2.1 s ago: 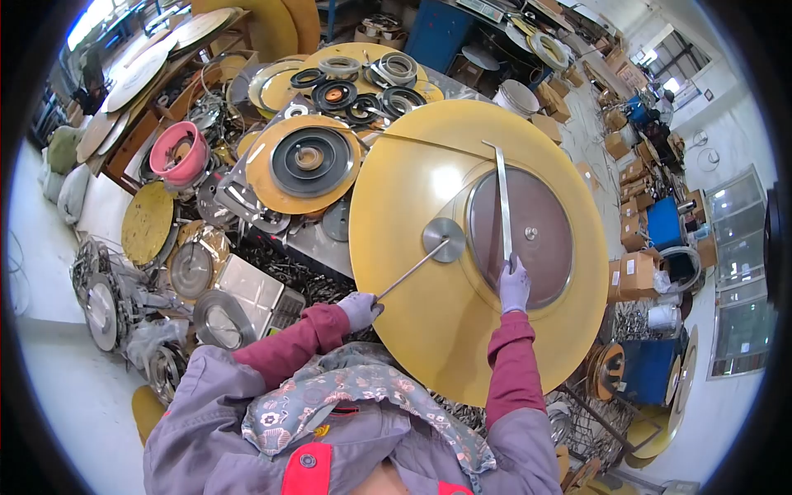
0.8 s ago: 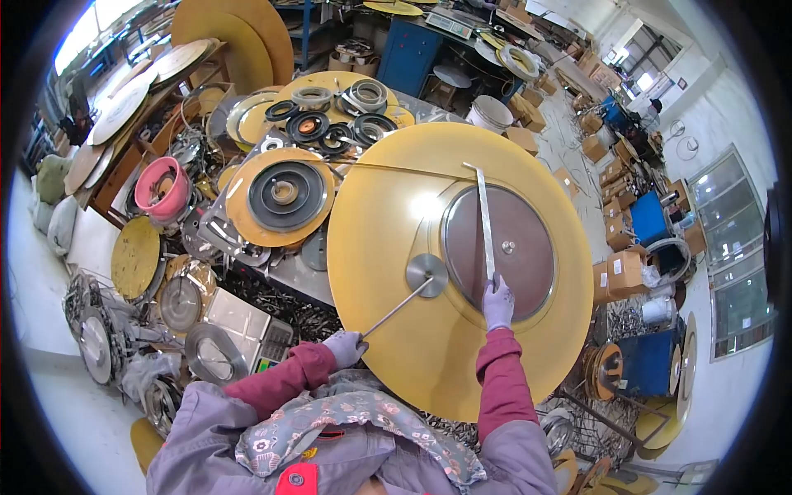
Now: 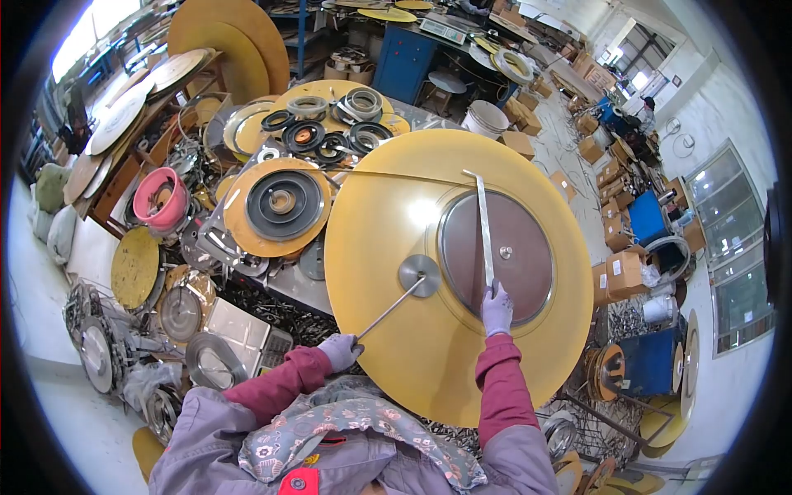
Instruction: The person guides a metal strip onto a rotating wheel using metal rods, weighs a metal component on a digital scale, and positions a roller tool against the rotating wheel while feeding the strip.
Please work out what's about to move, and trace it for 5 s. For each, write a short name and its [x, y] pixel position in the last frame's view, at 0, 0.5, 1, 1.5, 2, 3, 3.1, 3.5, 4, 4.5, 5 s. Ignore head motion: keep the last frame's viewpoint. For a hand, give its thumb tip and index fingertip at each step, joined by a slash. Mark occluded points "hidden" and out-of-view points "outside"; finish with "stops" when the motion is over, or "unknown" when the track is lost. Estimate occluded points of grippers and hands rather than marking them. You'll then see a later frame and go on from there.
metal rod with round roller disc: [400, 301] [402, 305] [404, 312] [400, 306] [399, 300] [403, 309] [404, 310] [407, 318] [409, 316] [405, 313] [399, 309]

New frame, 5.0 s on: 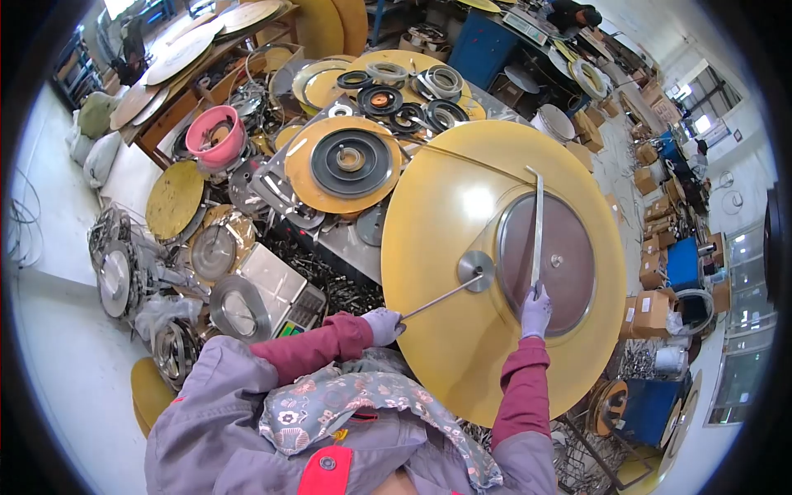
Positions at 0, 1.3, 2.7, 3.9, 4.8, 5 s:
metal rod with round roller disc: [449, 292] [452, 298] [426, 266] [445, 244] [450, 229] [454, 232]
flat metal bar with hooked tip: [538, 233] [536, 249] [573, 208] [624, 334] [524, 418] [501, 408]
left hand: [405, 329]/[394, 326] [404, 333]/[393, 334] [377, 306]/[367, 309] [397, 276]/[386, 276] [401, 256]/[390, 259] [406, 255]/[393, 259]
right hand: [533, 289]/[539, 283] [533, 310]/[540, 304] [575, 257]/[585, 247] [605, 374]/[615, 373] outside/[550, 490] [536, 491]/[542, 480]

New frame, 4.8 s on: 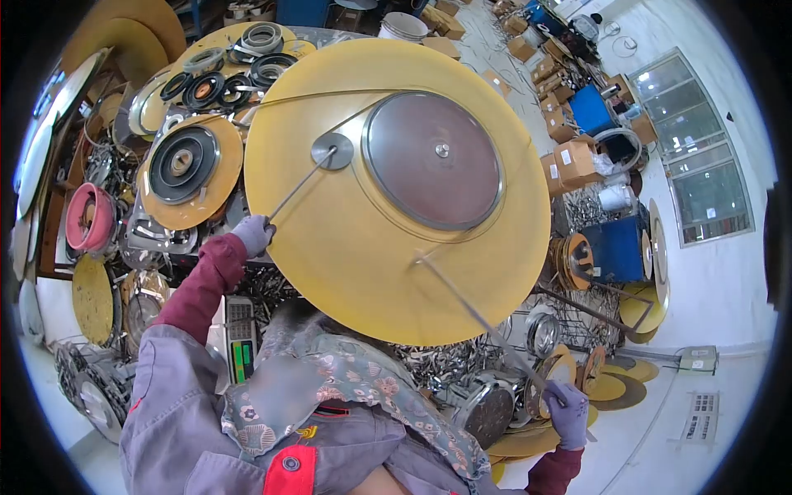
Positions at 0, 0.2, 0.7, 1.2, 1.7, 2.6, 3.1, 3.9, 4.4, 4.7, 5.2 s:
metal rod with round roller disc: [309, 174] [314, 175] [295, 188] [289, 221] [323, 217] [335, 218] [334, 229] [334, 229] [320, 197] [313, 190] [306, 201]
flat metal bar with hooked tip: [483, 323] [454, 323] [510, 302] [409, 180] [425, 129] [417, 128] [454, 112] [475, 133] [523, 192] [531, 266] [432, 221]
left hand: [275, 227]/[268, 235] [278, 223]/[270, 234] [263, 240]/[257, 244] [260, 281]/[253, 284] [296, 275]/[289, 280] [307, 275]/[299, 283] [305, 291]/[299, 297] [304, 288]/[297, 295] [292, 254]/[285, 261] [285, 250]/[279, 259] [278, 264]/[273, 268]
right hand: [551, 394]/[552, 383] [539, 388]/[538, 375] [528, 385]/[535, 375] [447, 265]/[454, 252] [440, 180]/[442, 174] [439, 187]/[443, 179] [472, 162]/[478, 150] [506, 196]/[507, 177] [538, 258]/[542, 242] [546, 340]/[553, 323] [485, 313]/[490, 290]

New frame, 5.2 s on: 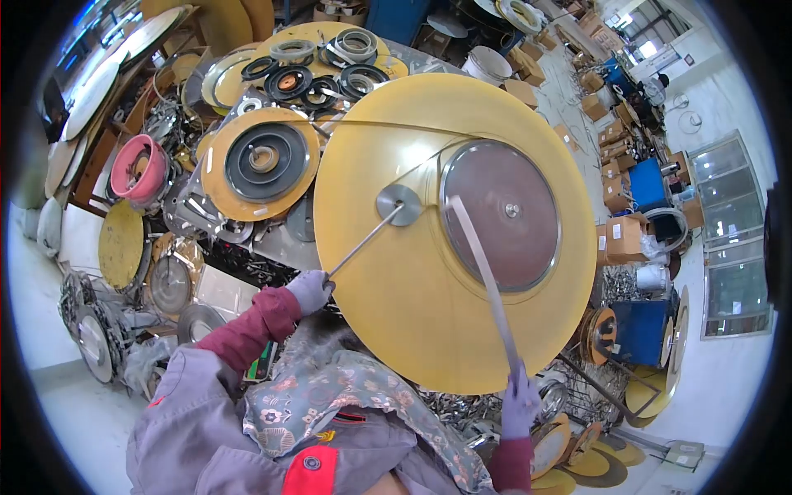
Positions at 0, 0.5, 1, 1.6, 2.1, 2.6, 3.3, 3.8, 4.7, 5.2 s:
metal rod with round roller disc: [374, 231] [395, 261] [399, 255] [400, 253] [394, 245] [385, 236] [398, 257] [402, 256] [397, 235] [382, 219]
flat metal bar with hooked tip: [490, 283] [553, 297] [529, 308] [528, 314] [542, 290] [544, 286] [523, 238] [545, 266] [550, 233] [495, 184]
left hand: [331, 286]/[325, 287] [354, 312]/[345, 315] [359, 305]/[351, 309] [358, 306]/[349, 308] [354, 299]/[346, 304] [345, 292]/[336, 296] [355, 308]/[346, 311] [361, 309]/[353, 313] [360, 288]/[352, 294] [355, 277]/[345, 288]
right hand: [513, 381]/[524, 362] [537, 336]/[542, 330] [520, 333]/[521, 327] [510, 346]/[509, 339] [525, 327]/[522, 323] [527, 327]/[526, 320] [519, 311]/[518, 301] [523, 331]/[529, 319] [539, 281]/[540, 277] [502, 245]/[509, 235]

